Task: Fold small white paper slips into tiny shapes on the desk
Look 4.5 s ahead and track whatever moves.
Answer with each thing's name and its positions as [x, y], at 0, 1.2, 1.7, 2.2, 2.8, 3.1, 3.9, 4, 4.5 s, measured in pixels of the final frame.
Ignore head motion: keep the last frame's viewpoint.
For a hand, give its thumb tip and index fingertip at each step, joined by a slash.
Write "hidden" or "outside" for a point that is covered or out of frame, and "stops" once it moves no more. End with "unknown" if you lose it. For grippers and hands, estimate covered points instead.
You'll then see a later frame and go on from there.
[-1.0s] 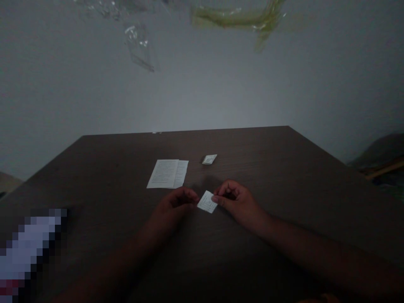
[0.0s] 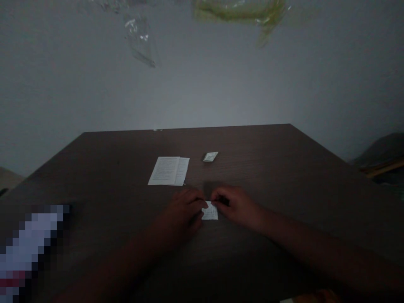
left hand: [198, 215]/[209, 212] [201, 228]/[210, 214] [208, 238]/[213, 216] unknown
right hand: [214, 203]/[212, 206] [218, 191]/[218, 193] [211, 205]/[212, 210] [210, 210]/[212, 210] [206, 222]/[210, 210] [208, 216]/[210, 210] [212, 204]/[212, 204] stops

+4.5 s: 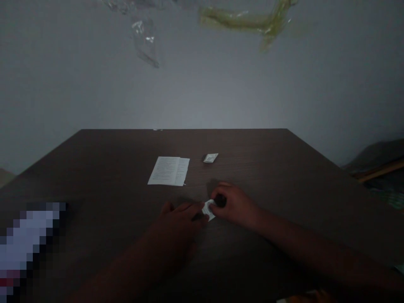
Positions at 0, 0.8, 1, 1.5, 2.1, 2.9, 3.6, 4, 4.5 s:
small folded white paper slip: [208, 210] [211, 210] [211, 210] [212, 204] [203, 210] [204, 206] [205, 203] [205, 196] [207, 199]
left hand: [186, 241]/[208, 221] [185, 239]/[208, 221] [188, 241]/[208, 221] [201, 226]/[208, 220] [195, 219]/[204, 209] [195, 211]/[200, 213] [197, 205]/[199, 209] [198, 201]/[198, 205] [201, 205]/[198, 209]
right hand: [210, 207]/[212, 203] [212, 200]/[213, 198] [214, 194]/[213, 195] [213, 198]/[216, 198] [211, 217]/[207, 217] [208, 217]/[206, 212] [210, 207]/[209, 208] [212, 198]/[210, 202] [210, 201]/[212, 203]

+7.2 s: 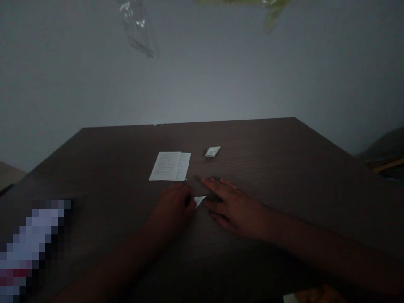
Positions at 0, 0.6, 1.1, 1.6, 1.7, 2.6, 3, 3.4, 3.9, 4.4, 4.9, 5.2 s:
small folded white paper slip: [199, 201] [199, 202] [199, 200] [200, 204] [200, 205] [205, 203] stops
left hand: [189, 200]/[191, 204] [189, 200]/[193, 205] [190, 202]/[191, 208] [192, 203]/[195, 208] [191, 204]/[195, 210] [195, 204]/[198, 207] [199, 210]/[201, 210] [200, 212]/[201, 209] [199, 215]/[201, 212] [199, 213]/[204, 206] [200, 214]/[207, 204] [201, 213]/[208, 205]
right hand: [213, 216]/[203, 206] [211, 213]/[203, 201] [209, 215]/[200, 202] [209, 216]/[197, 207] [211, 215]/[198, 208] [206, 207]/[202, 195] [207, 203]/[205, 201] [207, 207]/[204, 201] [208, 218]/[204, 199] [215, 199]/[209, 196] [212, 205]/[212, 204] [211, 204]/[211, 204]

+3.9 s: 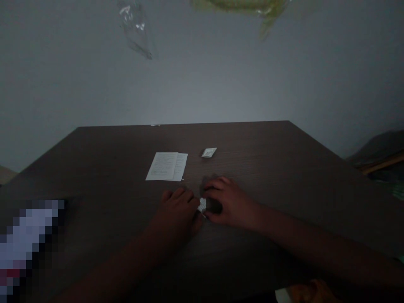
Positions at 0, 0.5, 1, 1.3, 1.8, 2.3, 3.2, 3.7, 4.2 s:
left hand: [196, 214]/[197, 212] [195, 213]/[201, 206] [196, 214]/[203, 204] [197, 213]/[204, 205] [199, 215]/[203, 211] [198, 215]/[205, 207] [197, 213]/[201, 208] stops
right hand: [204, 217]/[200, 199] [211, 199]/[206, 196] [208, 205]/[208, 204] [207, 204]/[208, 204] [207, 204]/[207, 204] [207, 200]/[208, 201] [202, 205]/[208, 199] [205, 195]/[210, 195] [207, 196]/[213, 198]

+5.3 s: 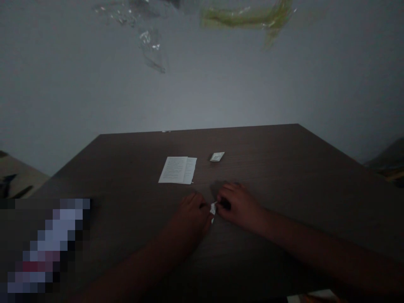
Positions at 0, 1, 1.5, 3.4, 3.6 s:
small folded white paper slip: [213, 210] [213, 208] [210, 201] [214, 204] [215, 205]
left hand: [205, 215]/[209, 215] [210, 216]/[209, 214] [206, 209]/[208, 202] unknown
right hand: [218, 207]/[217, 205] [219, 198]/[221, 200] [216, 208]/[219, 213] [212, 204]/[212, 202] [214, 207]/[211, 204]

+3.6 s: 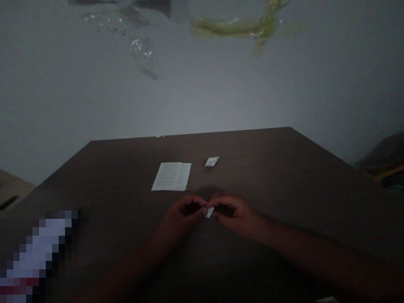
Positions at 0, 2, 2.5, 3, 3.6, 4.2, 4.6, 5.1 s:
small folded white paper slip: [209, 211] [209, 209] [209, 200] [211, 206] [212, 207] [212, 206] [212, 204] [209, 209]
left hand: [208, 209]/[204, 207] [206, 207]/[202, 213] [198, 198]/[193, 203] [207, 212]/[203, 214] [206, 220]/[212, 222] [217, 248]/[214, 234] [217, 254]/[217, 225] [205, 254]/[215, 229]
right hand: [208, 214]/[205, 211] [209, 207]/[212, 212] [215, 198]/[221, 201] [209, 209]/[214, 206] [210, 205]/[215, 198] [215, 221]/[212, 222] [212, 229]/[205, 213] [209, 237]/[205, 205]

